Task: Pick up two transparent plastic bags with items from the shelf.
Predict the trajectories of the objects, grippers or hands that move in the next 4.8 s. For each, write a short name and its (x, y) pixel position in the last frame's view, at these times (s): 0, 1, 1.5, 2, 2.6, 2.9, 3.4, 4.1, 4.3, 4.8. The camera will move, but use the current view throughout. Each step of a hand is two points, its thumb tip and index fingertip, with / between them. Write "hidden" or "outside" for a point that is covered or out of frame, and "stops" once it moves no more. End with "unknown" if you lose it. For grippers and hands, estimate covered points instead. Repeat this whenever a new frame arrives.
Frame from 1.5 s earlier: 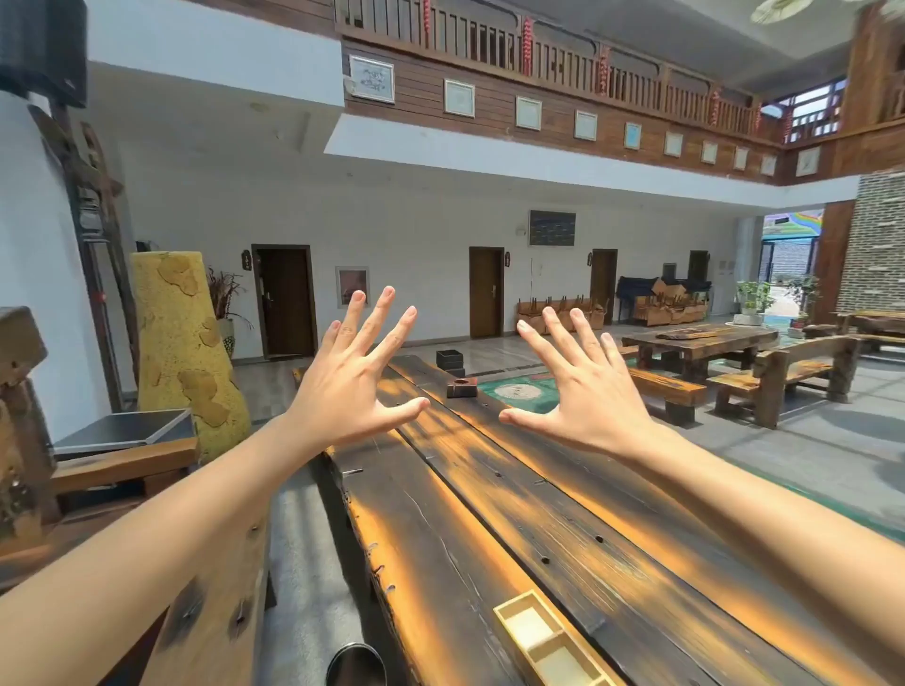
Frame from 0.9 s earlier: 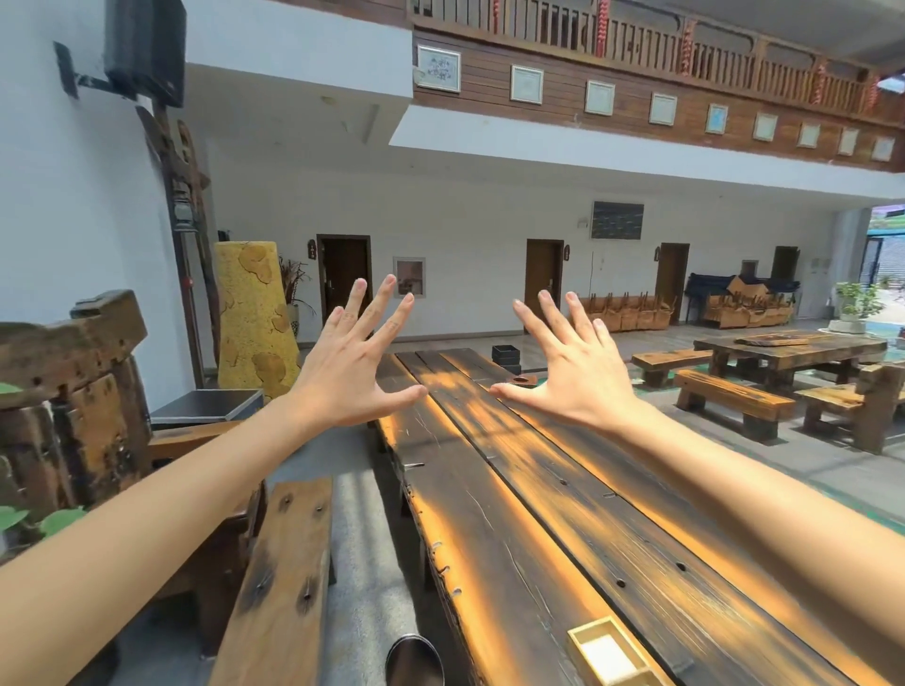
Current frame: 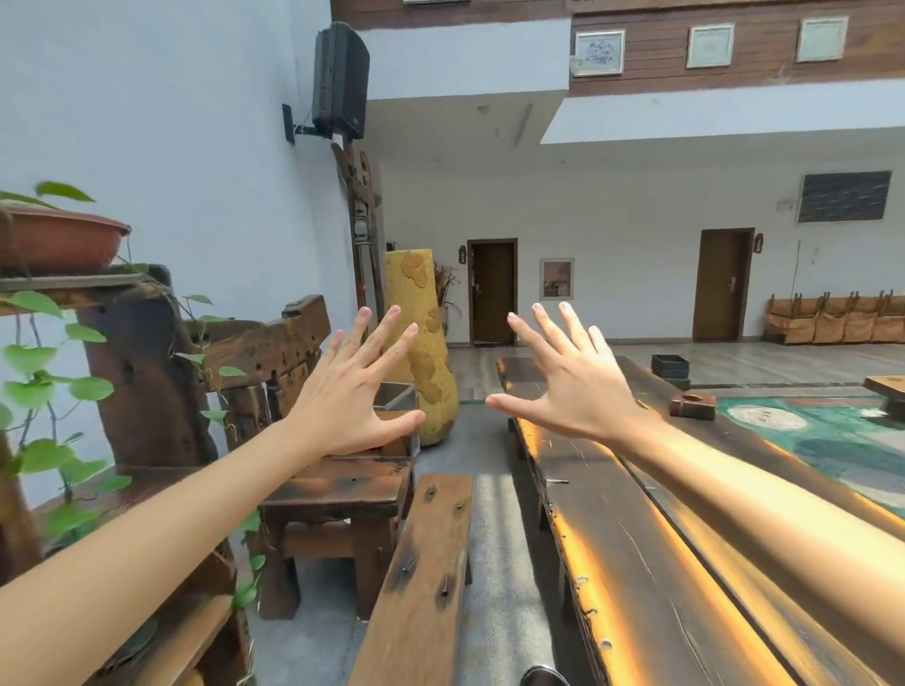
left hand: (425, 411)/(413, 322) (187, 424)/(154, 337) outside outside outside outside outside outside outside outside
right hand: (489, 393)/(513, 310) (270, 400)/(273, 320) (52, 439)/(57, 337) outside outside outside outside outside outside outside

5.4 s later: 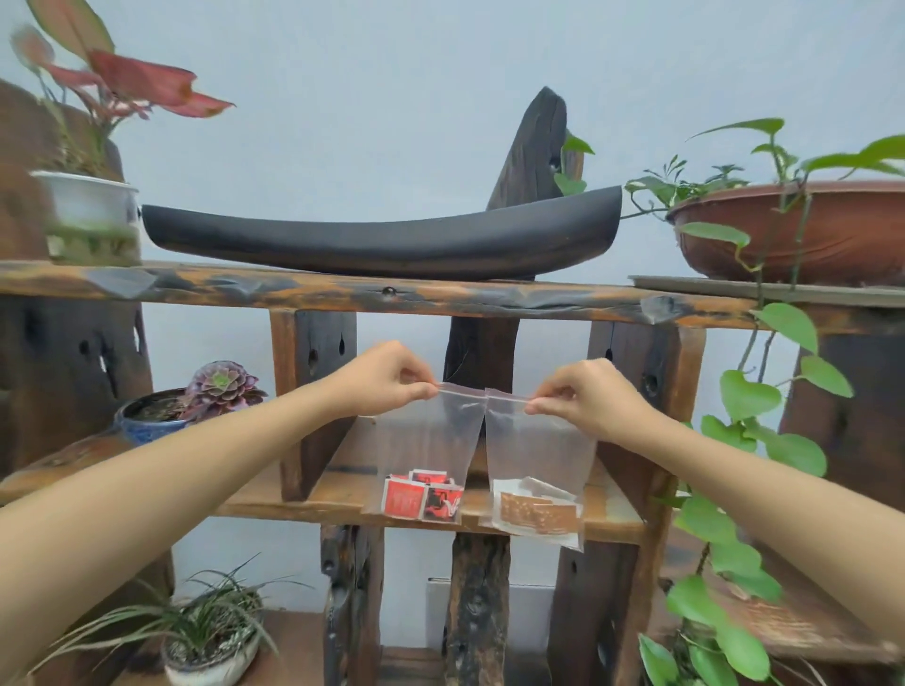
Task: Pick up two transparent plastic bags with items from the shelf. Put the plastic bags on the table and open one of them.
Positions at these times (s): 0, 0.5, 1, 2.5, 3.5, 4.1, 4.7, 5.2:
clear zip bag for red packets: (428, 455) (427, 520) (421, 629) hidden hidden hidden hidden hidden
clear zip bag of brown packets: (539, 470) (565, 541) outside hidden hidden hidden hidden hidden
bunch of small red packets: (423, 498) (414, 575) outside hidden hidden hidden hidden hidden
left hand: (436, 386)/(438, 390) (441, 430)/(448, 436) (488, 503)/(496, 508) unknown
right hand: (527, 405)/(530, 399) (574, 456)/(580, 454) (613, 591)/(623, 576) unknown

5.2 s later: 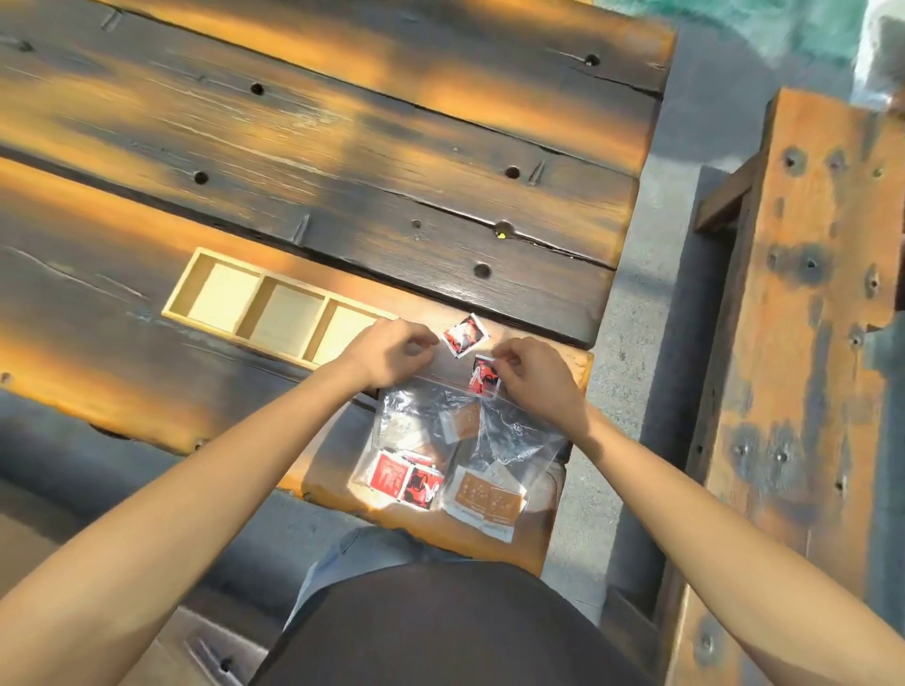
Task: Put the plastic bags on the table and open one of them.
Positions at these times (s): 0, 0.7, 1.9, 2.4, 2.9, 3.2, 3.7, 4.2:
clear zip bag for red packets: (413, 450) (398, 452) (214, 426) (214, 438) (227, 436) (231, 431) (221, 433) (228, 413)
bunch of small red packets: (406, 480) (394, 483) hidden hidden (233, 466) (235, 457) (218, 457) (232, 436)
left hand: (432, 351)/(435, 340) (381, 379)/(392, 386) (205, 433)/(233, 422) (209, 438)/(232, 435) (226, 420)/(241, 422) (230, 415)/(244, 417) (218, 418)/(228, 423) (212, 411)/(219, 422)
right hand: (497, 362)/(493, 357) (421, 411)/(425, 425) (202, 456)/(222, 454) (197, 445)/(219, 449) (226, 420)/(230, 436) (236, 407)/(232, 425) (226, 413)/(211, 421) (248, 401)/(228, 406)

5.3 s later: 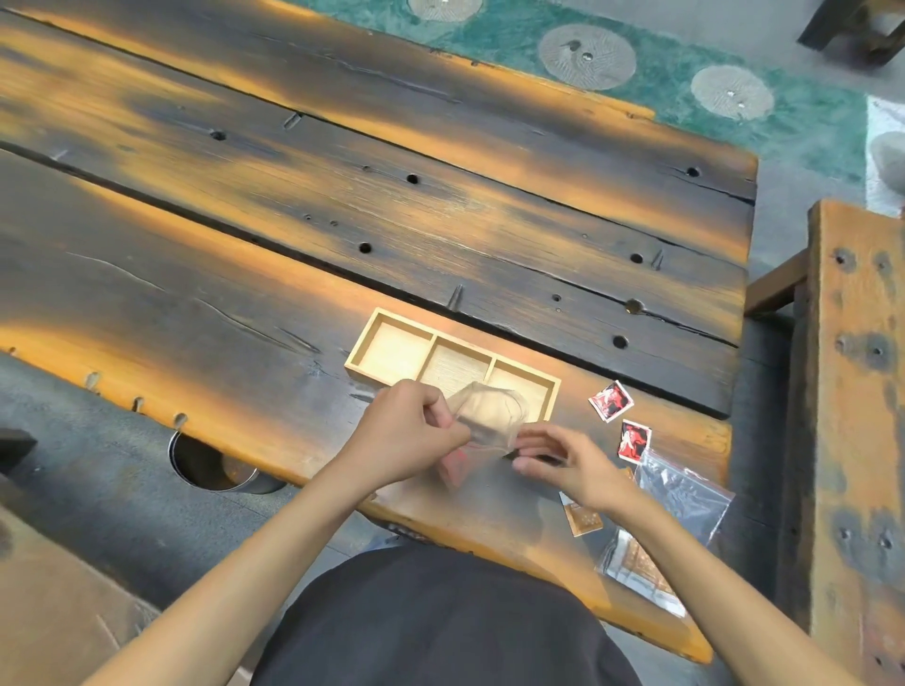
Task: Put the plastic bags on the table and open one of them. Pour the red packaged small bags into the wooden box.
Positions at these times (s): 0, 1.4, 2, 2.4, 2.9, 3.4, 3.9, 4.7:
clear zip bag for red packets: (478, 429) (509, 432) (509, 415) (514, 412) (516, 407) (519, 387) (523, 384) (508, 353)
bunch of small red packets: (454, 467) (505, 471) (505, 416) (511, 407) (513, 397) (517, 394) (510, 397) (510, 397)
left hand: (456, 432)/(448, 442) (494, 462)/(495, 466) (488, 438)/(494, 440) (492, 419)/(491, 421) (487, 398)/(494, 399) (494, 358)/(497, 349) (500, 333)/(505, 334) (458, 308)/(474, 309)
right hand: (512, 467)/(510, 437) (517, 456)/(505, 467) (519, 453)/(510, 450) (526, 443)/(523, 433) (553, 429)/(549, 416) (569, 392)/(574, 360) (594, 363)/(587, 361) (577, 338)/(558, 345)

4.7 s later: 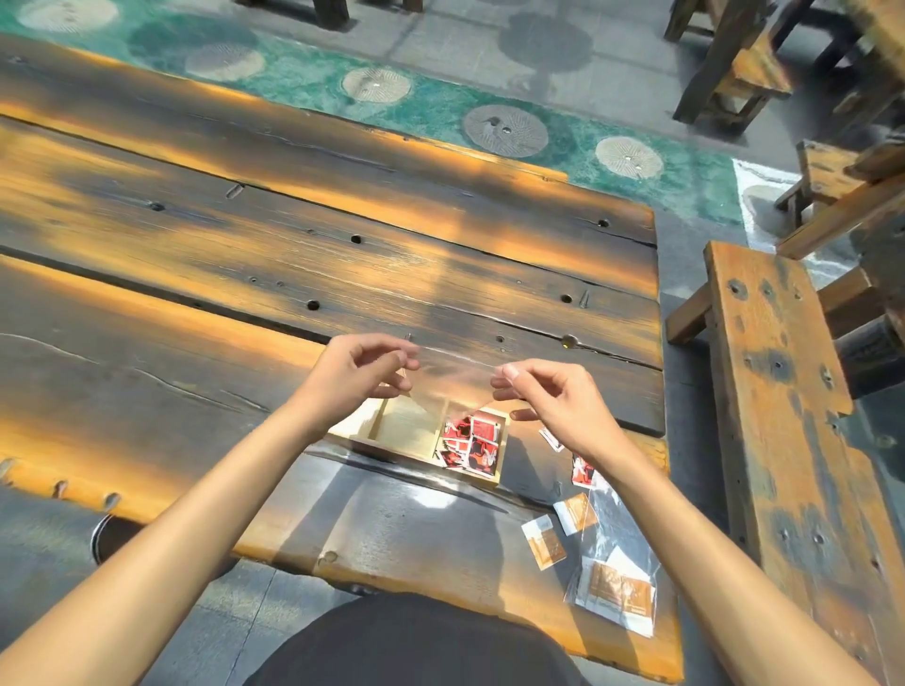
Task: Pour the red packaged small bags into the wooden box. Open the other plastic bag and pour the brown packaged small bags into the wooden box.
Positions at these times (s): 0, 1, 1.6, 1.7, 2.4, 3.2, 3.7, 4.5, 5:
clear zip bag for red packets: (455, 393) (242, 387) (236, 433) (233, 436) (220, 433) stops
clear zip bag of brown packets: (619, 563) (619, 563) (619, 563) (619, 563) (619, 563) (619, 563) (634, 560) (652, 526) (630, 526)
left hand: (400, 355)/(415, 354) (190, 425)/(185, 393) (201, 501)/(191, 477) (192, 496)/(183, 475) (345, 449)/(327, 406) (608, 499)/(620, 459) (628, 503)/(622, 519) (663, 512)/(661, 519) (639, 513)/(634, 512)
right hand: (510, 370)/(495, 379) (266, 409)/(255, 368) (246, 470)/(252, 441) (246, 470)/(254, 441) (434, 468)/(440, 413) (645, 527)/(648, 477) (666, 512)/(656, 513) (686, 513)/(697, 510) (651, 528)/(642, 507)

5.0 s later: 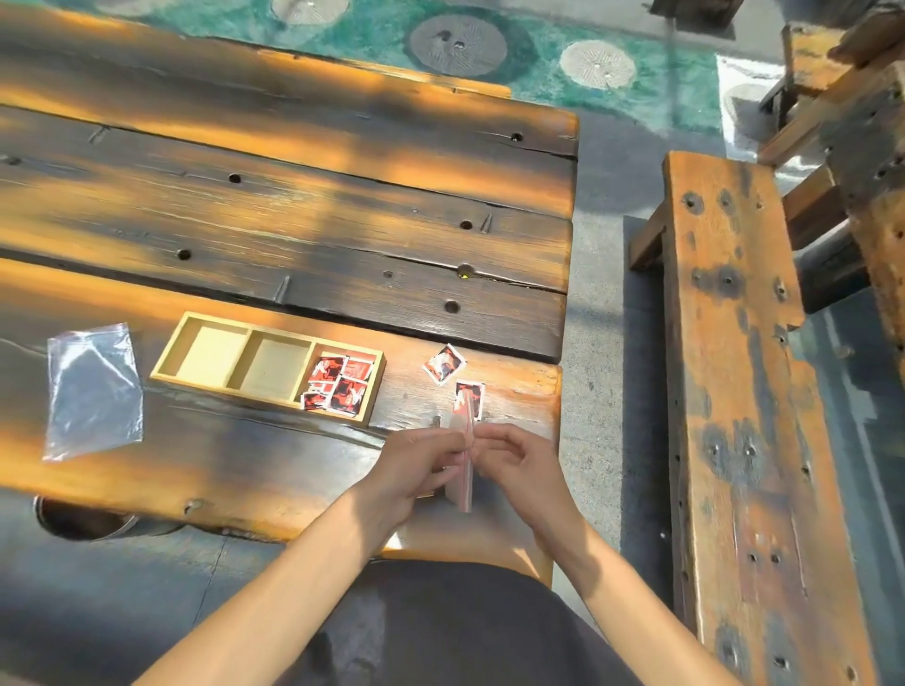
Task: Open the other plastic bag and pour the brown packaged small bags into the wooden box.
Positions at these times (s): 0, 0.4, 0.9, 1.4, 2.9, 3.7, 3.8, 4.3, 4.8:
clear zip bag of brown packets: (462, 455) (460, 459) (464, 458) (463, 457) (484, 439) (424, 386) (429, 383) (421, 366) (318, 405)
left hand: (469, 443)/(472, 442) (473, 434)/(476, 436) (466, 438)/(471, 445) (439, 430)/(427, 442) (449, 403)/(470, 408) (424, 303)/(438, 312) (374, 264)/(400, 282) (397, 445)/(398, 409) (312, 451)/(318, 451)
right hand: (479, 456)/(469, 436) (465, 456)/(461, 437) (481, 453)/(470, 453) (511, 447)/(506, 450) (543, 438)/(523, 430) (429, 453)/(442, 431) (432, 452)/(437, 427) (411, 444)/(403, 418) (327, 422)/(329, 435)

